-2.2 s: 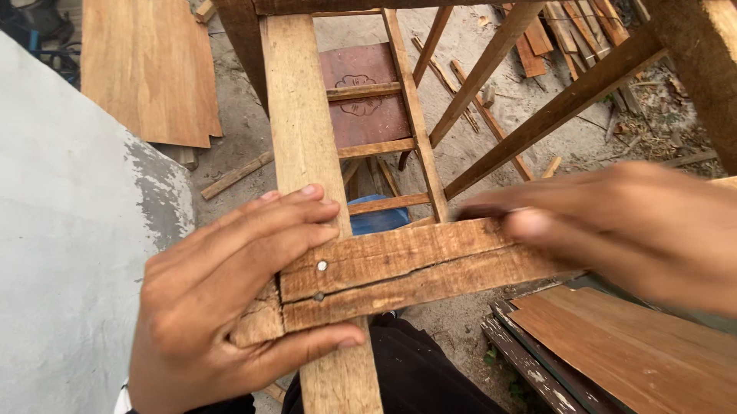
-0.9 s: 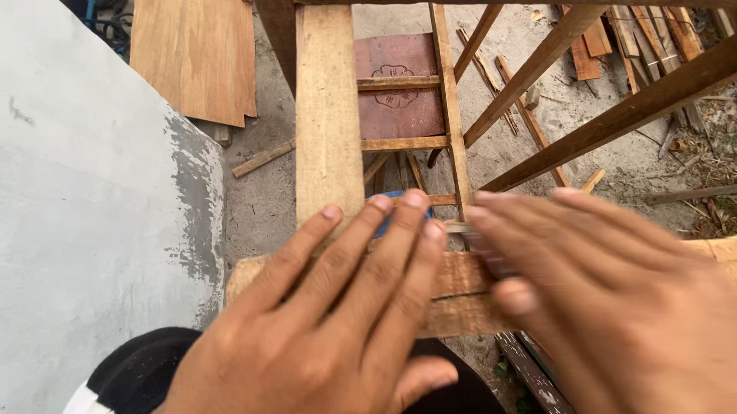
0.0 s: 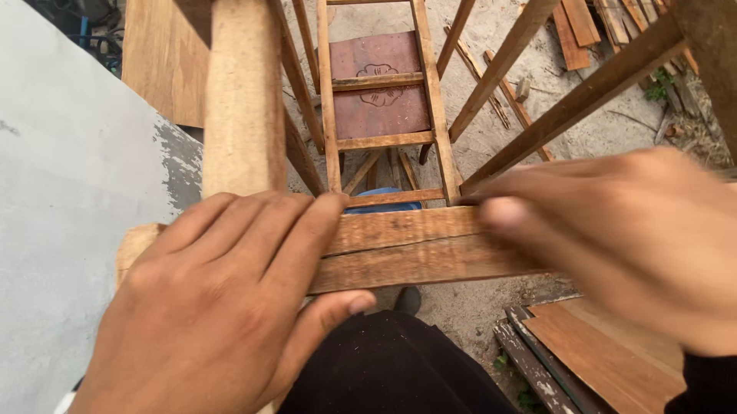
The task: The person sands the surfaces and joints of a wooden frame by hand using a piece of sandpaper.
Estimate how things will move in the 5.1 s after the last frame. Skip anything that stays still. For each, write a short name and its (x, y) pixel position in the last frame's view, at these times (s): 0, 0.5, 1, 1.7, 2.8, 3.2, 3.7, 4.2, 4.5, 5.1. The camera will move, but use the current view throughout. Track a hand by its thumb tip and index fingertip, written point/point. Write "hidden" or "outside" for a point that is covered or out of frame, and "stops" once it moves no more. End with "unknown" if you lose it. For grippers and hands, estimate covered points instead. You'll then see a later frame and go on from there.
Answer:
folded maroon sandpaper: (474, 202) (446, 223) (433, 225) (574, 196) outside (726, 267) (699, 273) outside (650, 285) outside
left hand: (364, 304)/(319, 194) (402, 311)/(384, 191) (404, 292)/(390, 180) (497, 310)/(456, 196) (524, 229)/(472, 199) (504, 230)/(457, 197) (482, 231)/(445, 198) (491, 230)/(453, 198) (496, 218)/(456, 192) (512, 217)/(469, 192)
right hand: (529, 222)/(512, 224) (513, 270)/(483, 204) (481, 273)/(460, 188) (589, 229)/(572, 159) outside (700, 261)/(736, 268) outside outside outside outside

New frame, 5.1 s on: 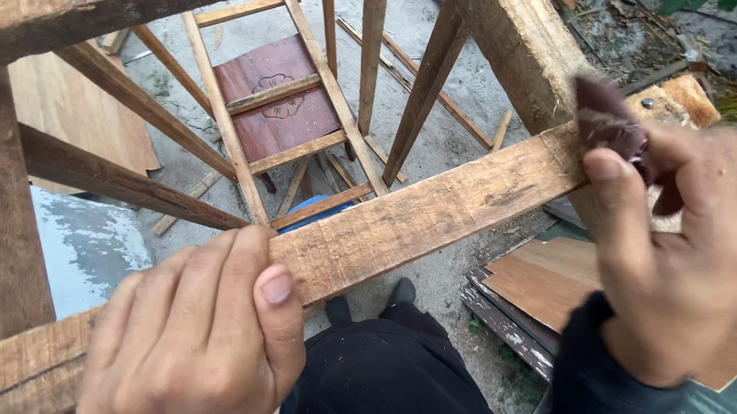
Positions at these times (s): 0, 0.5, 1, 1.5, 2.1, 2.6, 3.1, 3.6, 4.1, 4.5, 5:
folded maroon sandpaper: (613, 129) (570, 160) (534, 126) (469, 128) (497, 130) (428, 166) (426, 178) (518, 131) (539, 92) outside (556, 68)
left hand: (268, 257)/(247, 232) (476, 188)/(411, 158) (421, 166)/(396, 183) (428, 159)/(401, 168) (411, 163)/(380, 173) (409, 179)/(383, 173) (398, 179)/(372, 172) (411, 174)/(384, 171) outside/(600, 88) (726, 113)/(618, 72) (710, 124)/(606, 83)
right hand: (583, 155)/(607, 136) (573, 178)/(500, 126) (573, 135)/(545, 101) (494, 138)/(493, 125) (494, 132)/(493, 143) (482, 147)/(474, 159) (502, 201)/(486, 173) (544, 173)/(533, 144) (606, 69)/(595, 59) outside (593, 59)/(554, 55)

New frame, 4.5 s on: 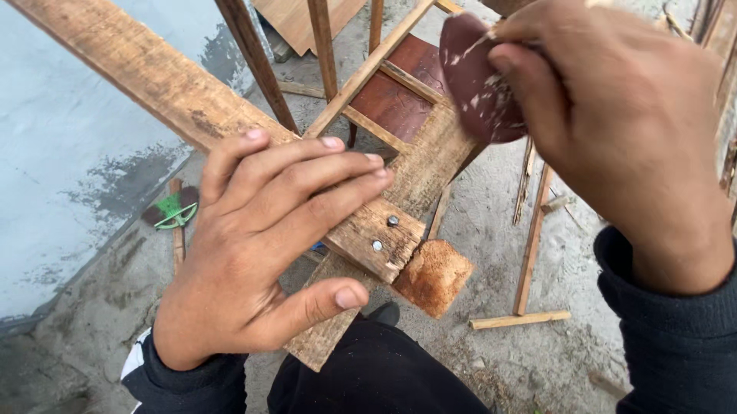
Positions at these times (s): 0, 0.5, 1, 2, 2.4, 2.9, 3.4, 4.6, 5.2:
folded maroon sandpaper: (484, 80) (424, 184) (469, 99) (433, 76) (419, 100) (357, 141) (455, 140) (460, 127) (450, 127)
left hand: (370, 290)/(376, 183) (337, 268)/(367, 184) (394, 293)/(382, 176) (491, 294)/(386, 157) (475, 291)/(362, 159) (470, 284)/(358, 164) (466, 285)/(365, 173) (474, 293)/(375, 189) (473, 285)/(379, 185)
right hand: (492, 62)/(505, 45) (454, 213)/(431, 172) (483, 143)/(462, 87) (457, 95)/(457, 89) (407, 116)/(414, 109) (381, 144)/(382, 132) (479, 129)/(478, 88) (460, 106)/(444, 99) (472, 176)/(442, 92)

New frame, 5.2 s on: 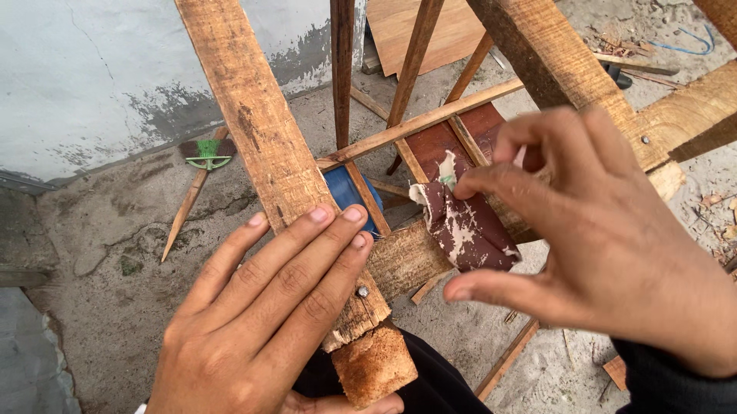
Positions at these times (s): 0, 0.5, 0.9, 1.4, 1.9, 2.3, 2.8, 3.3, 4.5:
folded maroon sandpaper: (463, 221) (452, 203) (457, 214) (442, 206) (445, 220) (425, 232) (397, 251) (397, 225) (492, 164)
left hand: (402, 403)/(358, 252) (405, 400)/(358, 247) (408, 402)/(360, 249) (410, 402)/(365, 244) (414, 400)/(369, 244) (419, 404)/(370, 243) (428, 389)/(377, 238) (455, 372)/(378, 232) (403, 387)/(368, 246)
right hand: (462, 280)/(471, 184) (506, 219)/(491, 205) (498, 222)/(504, 199) (497, 226)/(476, 195) (469, 236)/(439, 191) (463, 262)/(420, 207) (407, 247)/(383, 193) (440, 230)/(423, 189) (510, 195)/(520, 161)

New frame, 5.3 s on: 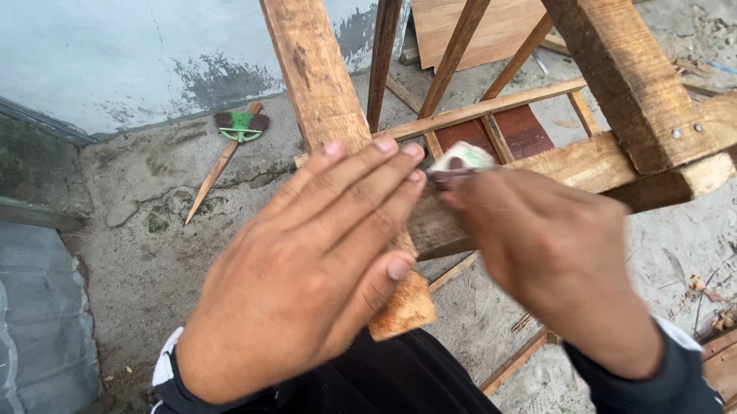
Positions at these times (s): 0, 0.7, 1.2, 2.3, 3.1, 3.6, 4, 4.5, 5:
folded maroon sandpaper: (461, 167) (501, 170) (468, 182) (445, 224) (489, 217) (444, 203) (433, 244) (459, 190) (425, 182)
left hand: (414, 257)/(416, 173) (412, 260)/(422, 181) (404, 259)/(416, 180) (401, 249)/(418, 183) (400, 253)/(418, 186) (392, 253)/(406, 189) (390, 250)/(404, 176) (345, 237)/(354, 175) (340, 237)/(354, 179)
right hand: (467, 187)/(482, 192) (525, 253)/(531, 201) (466, 267)/(497, 180) (467, 291)/(452, 244) (471, 245)/(462, 193) (472, 228)/(455, 183) (444, 236)/(432, 187) (466, 236)/(452, 192) (446, 206)/(445, 213)

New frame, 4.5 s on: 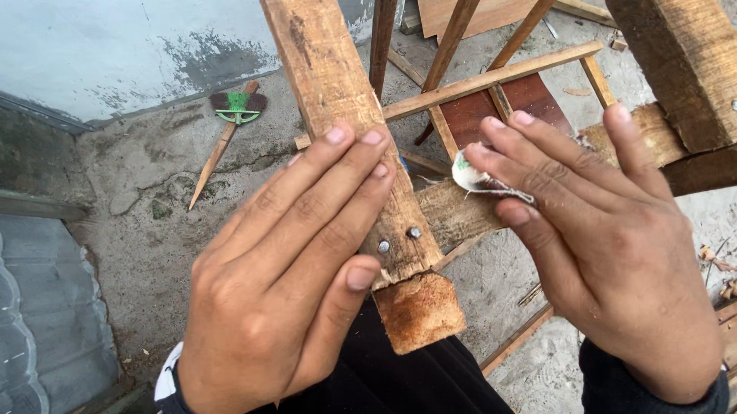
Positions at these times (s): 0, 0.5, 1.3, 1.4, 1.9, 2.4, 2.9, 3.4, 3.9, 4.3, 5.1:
folded maroon sandpaper: (495, 178) (457, 171) (459, 187) (443, 201) (527, 183) (464, 191) (463, 210) (535, 181) (477, 218) (492, 229) (575, 157)
left hand: (381, 240)/(387, 169) (375, 240)/(386, 173) (381, 230)/(388, 169) (380, 229)/(388, 168) (376, 239)/(384, 181) (370, 241)/(379, 185) (379, 246)/(388, 182) (368, 245)/(378, 182) (383, 233)/(393, 171) (374, 236)/(384, 176) (373, 246)/(380, 189)
right hand: (504, 229)/(487, 181) (482, 197)/(478, 204) (526, 206)/(490, 184) (510, 216)/(473, 186) (518, 207)/(484, 152) (509, 218)/(480, 173) (505, 228)/(473, 172) (519, 223)/(492, 161) (496, 261)/(489, 195) (495, 257)/(490, 203) (521, 205)/(516, 145)

